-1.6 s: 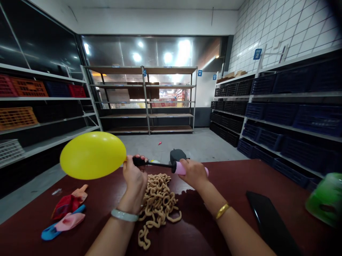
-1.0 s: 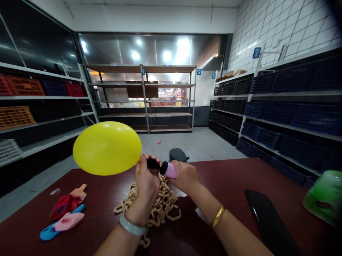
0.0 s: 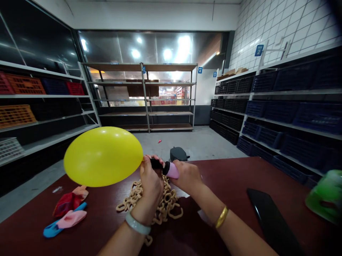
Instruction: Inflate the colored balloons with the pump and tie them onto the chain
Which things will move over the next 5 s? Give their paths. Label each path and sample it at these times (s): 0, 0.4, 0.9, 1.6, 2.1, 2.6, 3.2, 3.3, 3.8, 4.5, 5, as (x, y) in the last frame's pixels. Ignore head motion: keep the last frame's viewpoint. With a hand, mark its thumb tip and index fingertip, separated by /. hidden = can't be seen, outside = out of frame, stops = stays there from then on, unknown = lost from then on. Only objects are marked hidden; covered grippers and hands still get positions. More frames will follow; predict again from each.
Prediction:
yellow balloon: (104, 156) (69, 152) (117, 149) (69, 158) (108, 152) (103, 146) (77, 155) (96, 152) (109, 147) (71, 159) (99, 156)
left hand: (149, 156)/(152, 159) (120, 149)/(123, 153) (148, 157)/(152, 160) (116, 151)/(120, 154) (147, 157)/(150, 159) (141, 153)/(143, 158) (129, 152)/(132, 155) (138, 154)/(142, 157) (144, 154)/(147, 158) (128, 153)/(132, 156) (148, 157)/(150, 160)
right hand: (170, 176)/(173, 167) (178, 174)/(179, 164) (174, 177)/(176, 166) (177, 175)/(179, 165) (174, 176)/(177, 166) (172, 177)/(174, 167) (176, 176)/(178, 166) (175, 176)/(178, 166) (170, 178)/(173, 168) (177, 176)/(179, 165) (170, 179)/(174, 167)

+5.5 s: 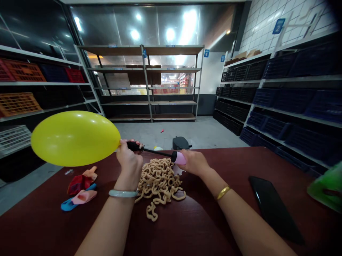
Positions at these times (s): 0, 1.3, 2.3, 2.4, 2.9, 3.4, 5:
yellow balloon: (76, 138) (66, 138) (120, 132) (118, 135) (114, 125) (141, 121) (178, 117)
pink and black hand pump: (180, 158) (179, 158) (174, 160) (174, 160) (192, 154) (201, 162) (214, 173)
left hand: (123, 137)/(126, 141) (121, 138)/(124, 141) (153, 144)/(155, 147) (151, 143)/(153, 146) (142, 142)/(143, 141) (155, 146)/(153, 151) (163, 142)/(163, 146)
right hand: (179, 164)/(181, 154) (179, 163)/(180, 153) (174, 165)/(177, 156) (173, 166)/(178, 157) (188, 161)/(196, 156) (195, 161)/(200, 154) (177, 153)/(179, 154)

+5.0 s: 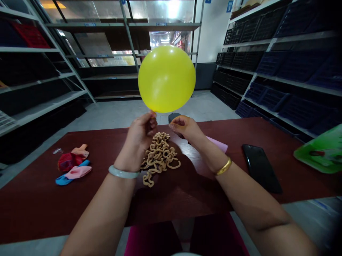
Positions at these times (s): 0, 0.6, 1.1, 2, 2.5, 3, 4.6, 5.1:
yellow balloon: (167, 80) (87, 81) (75, 88) (151, 93) (167, 103) (166, 99) (177, 81) (151, 79)
beige plastic chain: (159, 155) (143, 159) (143, 158) (153, 158) (157, 158) (150, 159) (146, 162) (147, 160)
left hand: (151, 113)/(151, 117) (103, 107)/(106, 112) (98, 108)/(103, 112) (156, 116)/(155, 120) (169, 126)/(165, 129) (172, 125)/(169, 131) (154, 116)/(152, 118) (151, 117)/(147, 118)
right hand: (168, 125)/(171, 127) (133, 141)/(131, 142) (126, 128)/(127, 130) (156, 118)/(154, 118) (152, 109)/(145, 106) (148, 109)/(136, 102) (155, 123)/(156, 121) (152, 117)/(152, 119)

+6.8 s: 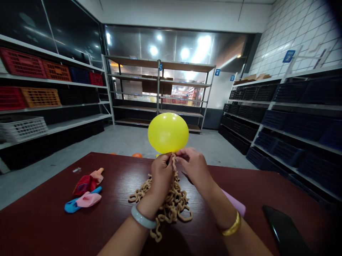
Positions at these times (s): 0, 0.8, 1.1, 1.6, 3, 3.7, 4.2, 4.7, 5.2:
yellow balloon: (168, 133) (168, 125) (173, 132) (169, 134) (165, 122) (169, 125) (164, 124) (167, 125) (171, 128)

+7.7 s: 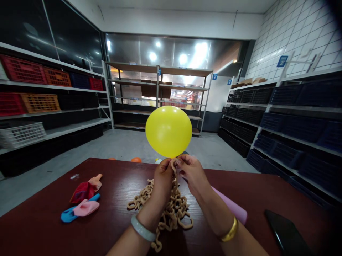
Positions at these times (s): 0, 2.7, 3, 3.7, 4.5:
yellow balloon: (169, 132) (142, 157) hidden hidden hidden
pink uninflated balloon: (86, 208) (86, 208) (86, 208) (139, 183) (175, 167)
left hand: (176, 161)/(177, 162) (153, 157)/(160, 157) (144, 154)/(153, 153) (137, 151)/(141, 146) (182, 168)/(182, 170)

